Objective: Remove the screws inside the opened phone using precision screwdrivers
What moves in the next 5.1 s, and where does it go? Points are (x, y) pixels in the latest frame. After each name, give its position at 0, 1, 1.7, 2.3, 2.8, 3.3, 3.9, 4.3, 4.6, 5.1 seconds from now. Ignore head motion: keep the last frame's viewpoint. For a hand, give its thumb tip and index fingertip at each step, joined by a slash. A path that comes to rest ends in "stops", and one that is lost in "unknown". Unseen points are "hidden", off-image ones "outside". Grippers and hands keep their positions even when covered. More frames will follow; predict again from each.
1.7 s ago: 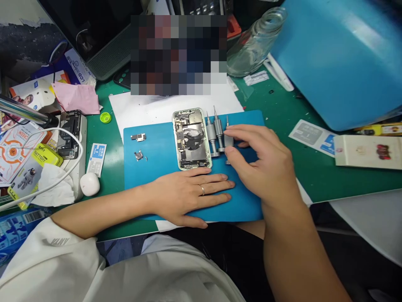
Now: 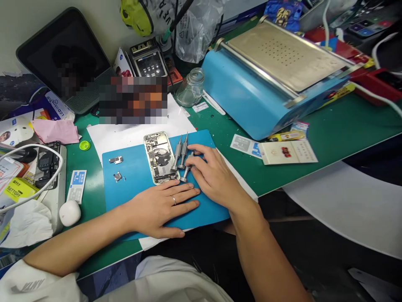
black precision screwdriver: (184, 151) (184, 151) (184, 151) (184, 151) (184, 151) (184, 151) (186, 150) (194, 151) stops
silver precision screwdriver with thin tip: (178, 153) (178, 153) (178, 153) (178, 153) (178, 153) (178, 153) (179, 153) (189, 152) (189, 150) (179, 152)
silver precision screwdriver with thick tip: (188, 164) (193, 160) (193, 160) (193, 160) (193, 160) (193, 160) (193, 162) (197, 162) (200, 162) (205, 163)
right hand: (196, 167)/(187, 167) (270, 186)/(233, 145) (281, 181)/(242, 158) (338, 300)/(222, 221) unknown

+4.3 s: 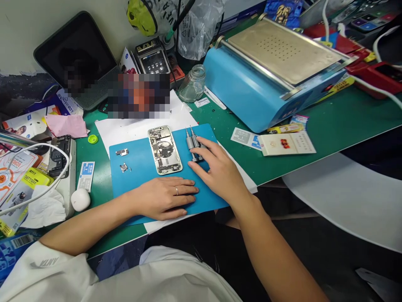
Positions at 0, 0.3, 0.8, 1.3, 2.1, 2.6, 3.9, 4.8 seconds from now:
black precision screwdriver: (195, 143) (196, 141) (195, 143) (188, 146) (213, 151) (209, 146) (186, 148) (173, 159)
silver precision screwdriver with thin tip: (190, 144) (190, 142) (181, 143) stops
silver precision screwdriver with thick tip: (198, 153) (201, 153) (205, 152) (199, 156) (189, 161) stops
left hand: (188, 214)/(197, 202) (188, 214)/(197, 201) (188, 214)/(198, 201) (189, 214)/(197, 202) (189, 218)/(197, 203) (189, 225)/(201, 202) stops
right hand: (192, 161)/(188, 150) (199, 156)/(191, 144) (198, 159)/(195, 141) (194, 162)/(185, 158) (225, 138)/(219, 136) (199, 152)/(208, 129) (173, 157)/(189, 137) (168, 164)/(169, 150)

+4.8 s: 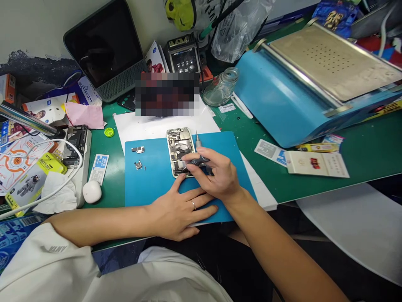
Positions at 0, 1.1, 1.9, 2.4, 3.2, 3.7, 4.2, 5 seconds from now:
black precision screwdriver: (197, 162) (191, 165) (195, 164) (187, 164) (195, 162) (210, 152) (209, 149) (202, 153)
right hand: (188, 167)/(196, 152) (189, 167)/(189, 157) (192, 165)/(191, 154) (186, 167)/(189, 153) (194, 166)/(199, 146) (200, 158)/(215, 132) (201, 153)/(215, 128) (191, 157)/(205, 139)

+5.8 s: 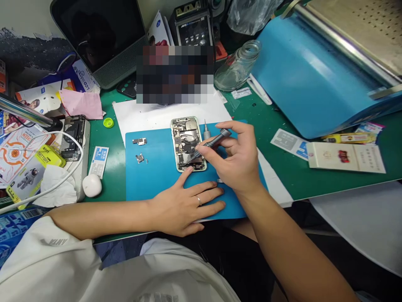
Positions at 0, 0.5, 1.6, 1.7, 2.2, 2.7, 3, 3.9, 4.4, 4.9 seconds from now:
black precision screwdriver: (210, 144) (208, 144) (207, 144) (208, 143) (216, 142) (204, 150) (191, 155) (183, 158) stops
right hand: (197, 150)/(214, 129) (197, 148)/(213, 129) (197, 148)/(211, 131) (199, 147)/(212, 130) (204, 144)/(223, 123) (191, 157)/(201, 137) (184, 160)/(188, 141) (182, 161)/(179, 148) (183, 161)/(178, 151) (181, 161)/(181, 146)

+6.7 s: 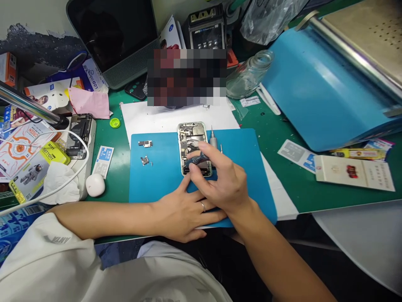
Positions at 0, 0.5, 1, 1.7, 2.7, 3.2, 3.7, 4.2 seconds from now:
black precision screwdriver: (199, 159) (217, 150) (214, 151) (213, 150) (219, 148) (235, 144) (253, 139) (249, 153)
right hand: (192, 164)/(201, 143) (209, 157)/(230, 128) (206, 156)/(221, 129) (205, 156)/(218, 128) (212, 153)/(232, 125) (219, 151)/(248, 124) (235, 147)/(271, 124) (245, 158)/(237, 152)

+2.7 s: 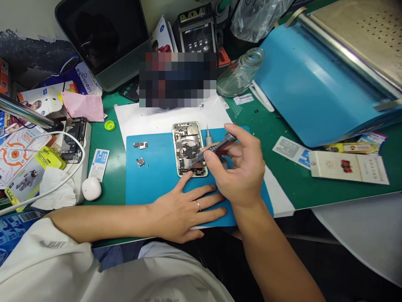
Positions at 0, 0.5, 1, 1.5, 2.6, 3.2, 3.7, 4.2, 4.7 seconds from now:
black precision screwdriver: (212, 148) (227, 144) (244, 139) (242, 152) hidden hidden hidden hidden hidden
right hand: (206, 154)/(223, 126) (212, 151)/(238, 125) (227, 148)/(259, 124) (238, 157)/(231, 152) (202, 170)/(196, 172) (198, 168)/(196, 177) (222, 164)/(217, 154) (203, 176)/(189, 171) (213, 179)/(196, 169)

